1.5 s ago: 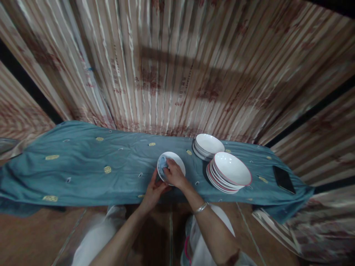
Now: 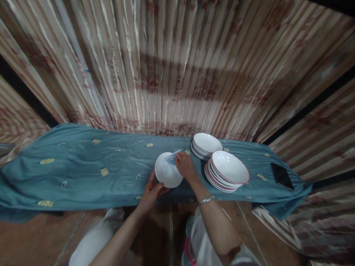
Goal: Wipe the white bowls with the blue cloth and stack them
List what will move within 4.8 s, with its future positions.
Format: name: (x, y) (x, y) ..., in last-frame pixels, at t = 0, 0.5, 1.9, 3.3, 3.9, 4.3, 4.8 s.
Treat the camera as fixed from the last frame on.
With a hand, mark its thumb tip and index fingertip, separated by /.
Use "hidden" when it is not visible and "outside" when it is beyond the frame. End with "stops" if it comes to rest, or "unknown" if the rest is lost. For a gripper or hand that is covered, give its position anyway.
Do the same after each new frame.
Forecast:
light blue cloth: (173, 159) (155, 161) (161, 173) (170, 173) (163, 171) (167, 167) (168, 175)
right hand: (175, 159)/(173, 156) (156, 168)/(151, 161) (162, 175)/(155, 174) (173, 179)/(169, 180) (165, 172)/(159, 169) (170, 169)/(167, 170) (172, 181)/(167, 181)

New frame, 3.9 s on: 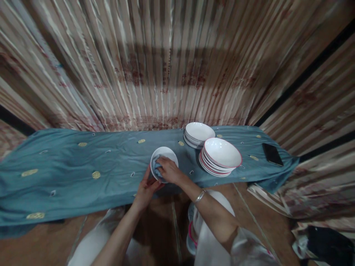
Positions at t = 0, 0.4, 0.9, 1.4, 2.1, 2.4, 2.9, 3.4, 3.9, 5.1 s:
light blue cloth: (157, 166) (161, 161) (163, 170) (157, 169) (166, 155) (170, 159) (169, 166) (159, 183) (154, 174) (162, 167)
left hand: (162, 179)/(152, 164) (163, 179)/(152, 165) (162, 178)/(152, 165) (162, 180)/(152, 165) (163, 180)/(151, 165) (163, 179)/(151, 165) (163, 178)/(151, 164) (156, 172)/(153, 164) (161, 178)/(159, 168) (163, 179)/(152, 164)
right hand: (159, 167)/(153, 165) (164, 163)/(161, 165) (167, 174)/(162, 175) (157, 168)/(152, 165) (169, 153)/(167, 151) (175, 158)/(173, 158) (174, 173)/(171, 173) (159, 177)/(152, 174) (155, 168)/(151, 162) (164, 166)/(163, 165)

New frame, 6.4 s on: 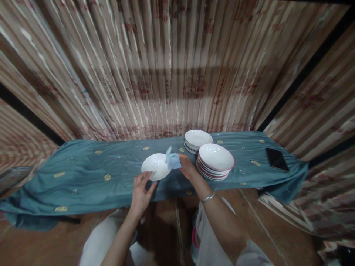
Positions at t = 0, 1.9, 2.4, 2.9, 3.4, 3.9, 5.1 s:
white bowl: (156, 167) hidden (150, 166) (146, 166) (145, 161) (155, 161) (150, 165)
light blue cloth: (173, 160) (158, 150) (161, 160) (159, 163) (141, 169) (146, 159) hidden
right hand: (172, 153)/(169, 157) (159, 153)/(156, 149) (161, 153)/(158, 157) (152, 170)/(159, 161) (146, 180)/(139, 169) (146, 172)/(142, 162) unknown

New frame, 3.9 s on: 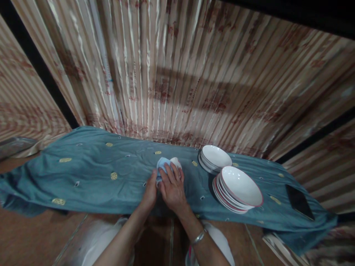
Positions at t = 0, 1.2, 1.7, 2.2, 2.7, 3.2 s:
white bowl: (170, 169) (165, 173) (161, 172) (156, 169) (159, 169) (162, 173)
light blue cloth: (163, 166) hidden hidden hidden (155, 176) (166, 174)
left hand: (156, 171)/(161, 169) (155, 169)/(160, 170) (149, 167)/(156, 162) (145, 166)/(152, 160) (148, 168)/(156, 165) (152, 169)/(160, 166)

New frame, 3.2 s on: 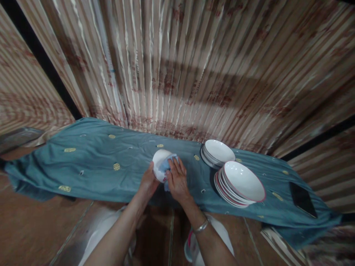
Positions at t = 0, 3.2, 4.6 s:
white bowl: (164, 166) (171, 163) (169, 165)
light blue cloth: (167, 166) (169, 172) (177, 166)
left hand: (154, 162)/(162, 159) (163, 166)/(165, 165) (161, 160)/(167, 161)
right hand: (169, 172)/(169, 160) (174, 176)/(170, 164) (183, 155)/(177, 157)

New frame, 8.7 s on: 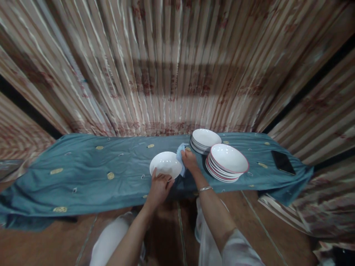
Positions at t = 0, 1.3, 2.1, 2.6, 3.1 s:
white bowl: (166, 166) (175, 151) (228, 153) stops
light blue cloth: (181, 157) (189, 165) stops
left hand: (173, 180)/(174, 180) (160, 163)/(156, 156) (212, 157)/(211, 153) (215, 155)/(210, 151) (212, 157)/(206, 153)
right hand: (182, 151)/(181, 156) (196, 148)/(193, 154) (248, 155)/(244, 161) (246, 157)/(242, 164) (254, 165)/(246, 167)

